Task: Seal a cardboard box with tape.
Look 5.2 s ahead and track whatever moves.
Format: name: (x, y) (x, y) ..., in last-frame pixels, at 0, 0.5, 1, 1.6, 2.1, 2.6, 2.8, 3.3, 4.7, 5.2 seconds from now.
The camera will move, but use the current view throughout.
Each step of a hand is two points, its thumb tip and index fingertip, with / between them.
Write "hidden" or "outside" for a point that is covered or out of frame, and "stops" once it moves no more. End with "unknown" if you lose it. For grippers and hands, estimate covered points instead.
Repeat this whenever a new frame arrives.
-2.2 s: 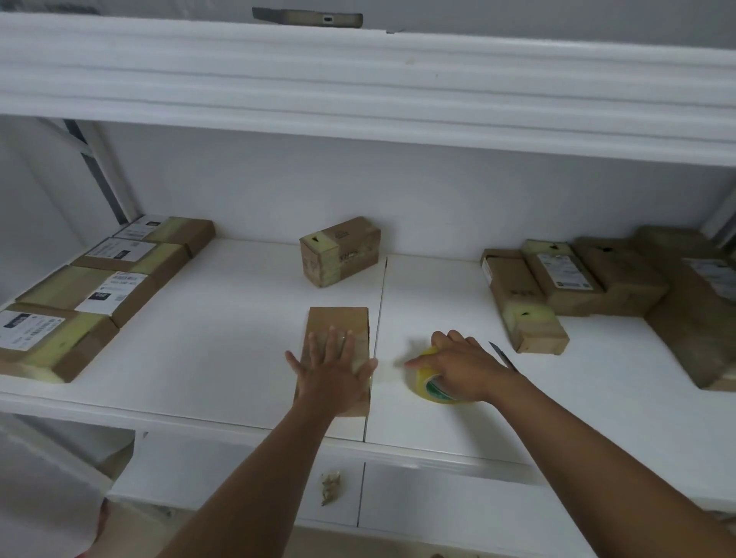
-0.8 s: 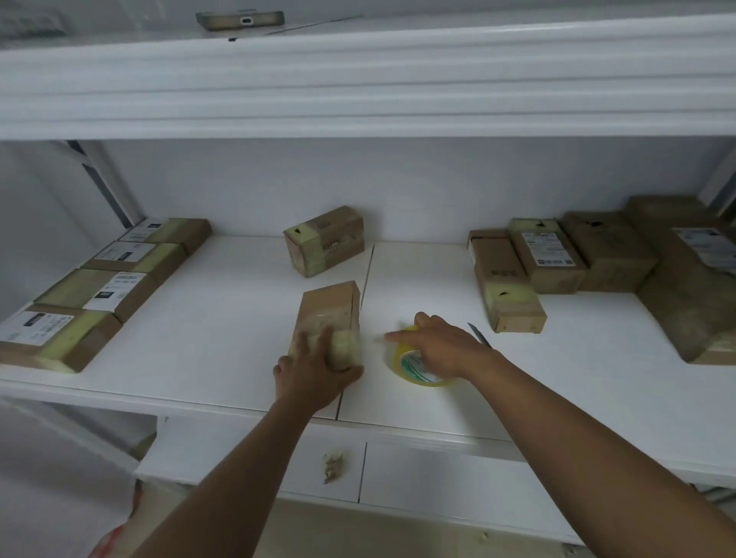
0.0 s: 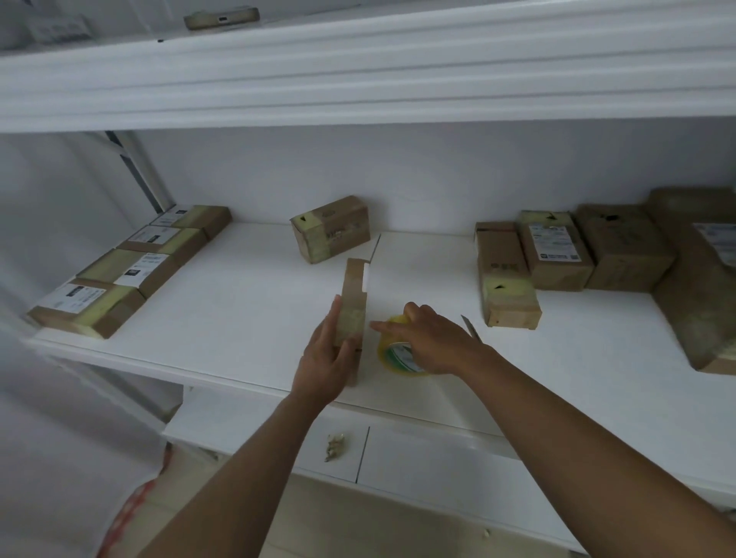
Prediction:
small flat cardboard box: (352, 318) (347, 318) (316, 319) (308, 314) (309, 322) (348, 328) (353, 329) (355, 330) (367, 333) (369, 333)
yellow tape roll: (405, 346) (384, 348) (346, 329) (337, 329) (323, 324) (356, 321) (365, 325) (361, 326) (395, 330) (415, 333)
left hand: (355, 331)/(340, 297) (348, 341)/(329, 306) (306, 339)/(293, 310) (307, 336)/(299, 297) (306, 351)/(298, 314) (342, 352)/(322, 318) (352, 358)/(331, 324) (354, 357)/(346, 313) (377, 364)/(352, 313) (390, 368)/(352, 309)
right hand: (407, 343)/(369, 317) (388, 347)/(352, 317) (354, 339)/(358, 295) (342, 338)/(349, 298) (327, 331)/(340, 299) (363, 325)/(369, 297) (371, 330)/(380, 301) (369, 331)/(382, 316) (403, 340)/(409, 320) (429, 335)/(436, 325)

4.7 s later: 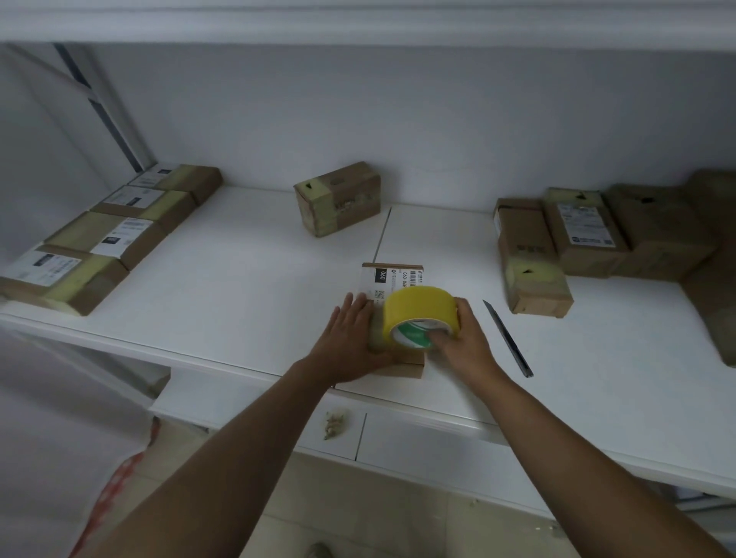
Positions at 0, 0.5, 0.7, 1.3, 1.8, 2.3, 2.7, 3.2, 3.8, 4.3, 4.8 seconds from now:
small flat cardboard box: (386, 319) (391, 320) (393, 319) (390, 314) (391, 317) (392, 317) (394, 318) (390, 319) (391, 320) (391, 319) (397, 304)
yellow tape roll: (421, 318) (442, 322) (444, 323) (431, 320) (438, 322) (436, 323) (463, 329) (459, 342) (459, 343) (470, 343) (455, 299)
left hand: (399, 354)/(369, 296) (416, 360)/(369, 292) (416, 360)/(375, 291) (431, 373)/(398, 296) (411, 329)/(390, 305) (387, 303)/(364, 279) (398, 296)/(364, 281) (395, 298)/(373, 283) (422, 301)/(375, 285) (428, 314)/(382, 283) (403, 281)/(403, 290)
right hand: (429, 329)/(437, 307) (458, 324)/(466, 314) (458, 327)/(469, 315) (430, 329)/(445, 311) (451, 333)/(454, 316) (446, 331)/(453, 314) (476, 334)/(479, 313) (470, 353)/(480, 321) (473, 352)/(481, 324) (484, 353)/(493, 311) (471, 306)/(484, 286)

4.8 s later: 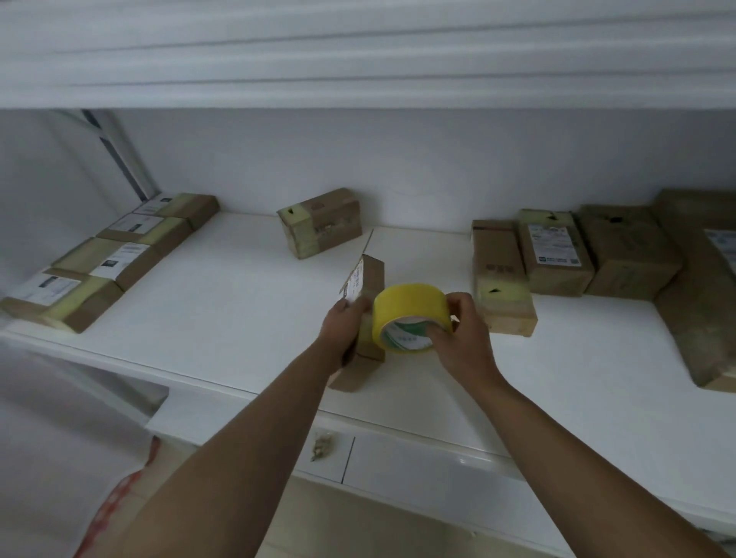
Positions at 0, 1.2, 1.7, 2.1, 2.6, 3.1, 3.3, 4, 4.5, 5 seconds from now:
small flat cardboard box: (361, 322) (334, 326) (335, 327) (335, 325) (355, 335) (354, 338) stops
yellow tape roll: (411, 318) (381, 322) (379, 326) (383, 327) (357, 334) (348, 337) (350, 339) (379, 339) stops
left hand: (365, 300)/(369, 309) (337, 288)/(336, 280) (340, 304)/(328, 275) (342, 300)/(328, 275) (329, 318)/(325, 305) (322, 335)/(327, 327) (327, 333)/(327, 322) (326, 318)/(326, 316) (328, 320)/(320, 321) (344, 341)/(323, 314)
right hand: (426, 324)/(439, 305) (377, 336)/(386, 328) (380, 336)/(394, 330) (391, 334)/(407, 326) (364, 342)/(378, 335) (354, 341)/(372, 320) (365, 345)/(378, 330) (383, 349)/(390, 341) (383, 355)/(391, 349) (392, 350)/(398, 344)

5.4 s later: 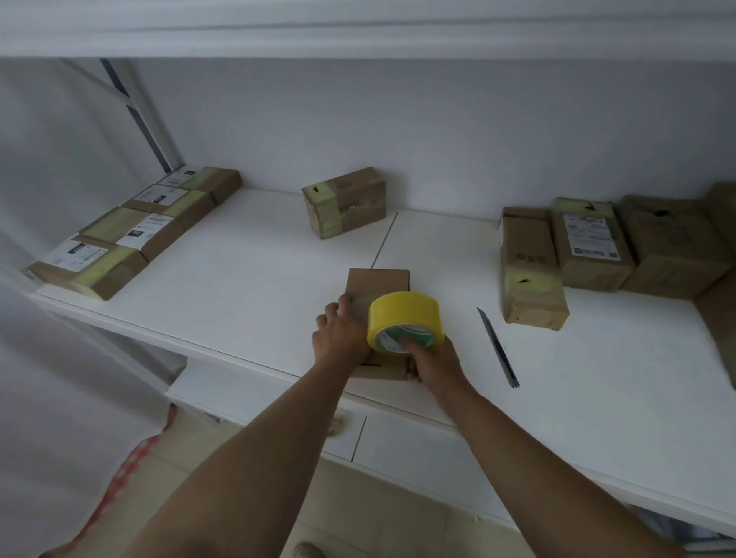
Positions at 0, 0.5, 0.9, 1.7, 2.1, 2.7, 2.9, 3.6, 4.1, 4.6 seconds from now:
small flat cardboard box: (374, 323) (374, 323) (376, 322) (374, 322) (371, 317) (369, 317) (358, 318) stops
yellow tape roll: (405, 322) (410, 322) (429, 328) (440, 335) (428, 339) (441, 346) (457, 350) (472, 350) (466, 354) (466, 354)
slim metal utility knife: (499, 347) (499, 347) (499, 347) (499, 347) (499, 347) (499, 347) (499, 347) (515, 355) (525, 361) (459, 247)
left hand: (370, 325)/(347, 296) (367, 322)/(348, 297) (375, 303)/(350, 293) (401, 305)/(370, 284) (393, 306)/(389, 284) (408, 308)/(385, 285) (396, 309)/(372, 285) (434, 319)/(370, 285) stops
right hand: (397, 340)/(404, 345) (408, 338)/(409, 339) (431, 342)/(430, 340) (439, 338)/(452, 331) (435, 349)/(454, 335) (452, 357)/(467, 326) (477, 360)/(485, 327) (479, 367)/(496, 334) (514, 360)/(523, 369) (455, 258)/(438, 240)

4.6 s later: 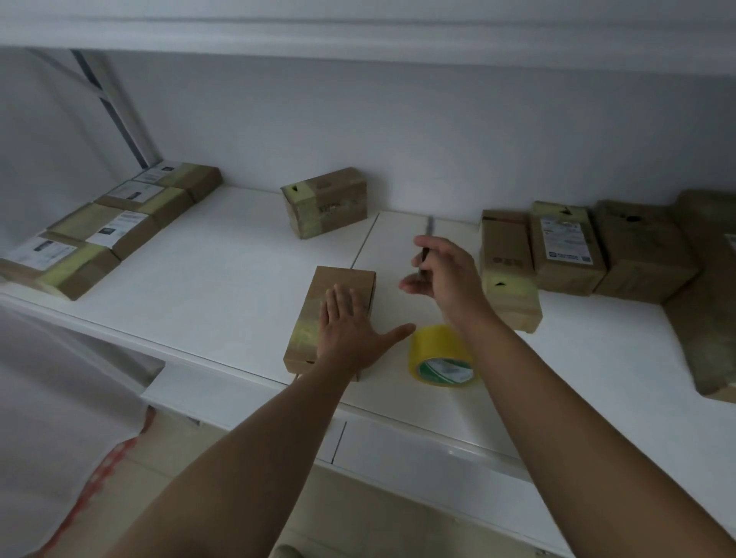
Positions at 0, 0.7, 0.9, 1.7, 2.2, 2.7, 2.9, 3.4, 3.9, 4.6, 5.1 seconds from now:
yellow tape roll: (443, 356) (443, 356) (443, 356) (443, 356) (443, 356) (443, 356) (443, 356) (447, 362) (463, 363) (462, 354) (456, 367)
slim metal utility knife: (425, 253) (385, 266) (379, 279) (365, 304) (359, 310) (370, 287) (365, 291) (426, 360) (490, 378) (483, 424) (504, 437)
left hand: (409, 323)/(349, 286) (359, 310)/(337, 289) (360, 309)/(334, 289) (347, 308)/(337, 290) (347, 308)/(336, 289) (348, 307)/(337, 290) (348, 307)/(337, 290) (349, 308)/(335, 290) (373, 324)/(335, 288) (372, 339)/(349, 297) (371, 336)/(346, 299)
right hand: (429, 262)/(413, 244) (400, 259)/(406, 278) (400, 267)/(402, 277) (390, 284)/(391, 302) (385, 288)/(387, 302) (394, 276)/(395, 282) (384, 275)/(390, 282) (419, 336)/(434, 332) (446, 333)/(465, 335) (440, 354)/(449, 351) (421, 400)/(440, 357)

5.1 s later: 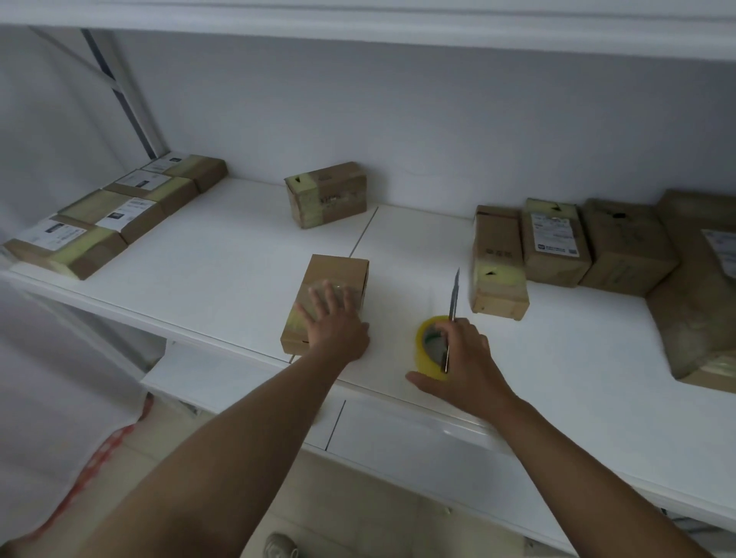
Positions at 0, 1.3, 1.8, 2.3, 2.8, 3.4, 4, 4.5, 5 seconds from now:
slim metal utility knife: (452, 320) hidden hidden hidden hidden hidden (471, 323) stops
left hand: (366, 318)/(343, 284) (393, 334)/(414, 310) (418, 324)/(420, 327) (411, 325)/(415, 325) (413, 330)/(411, 328) (410, 330)/(405, 334) (410, 311)/(417, 322) (409, 333)/(409, 332) (398, 323)/(403, 323)
right hand: (410, 374)/(429, 337) (461, 337)/(464, 339) (454, 340)/(455, 334) (455, 342)/(455, 334) (450, 350)/(454, 331) (472, 347)/(460, 324) (467, 349)/(446, 350) (464, 357)/(446, 361) (455, 350)/(443, 358)

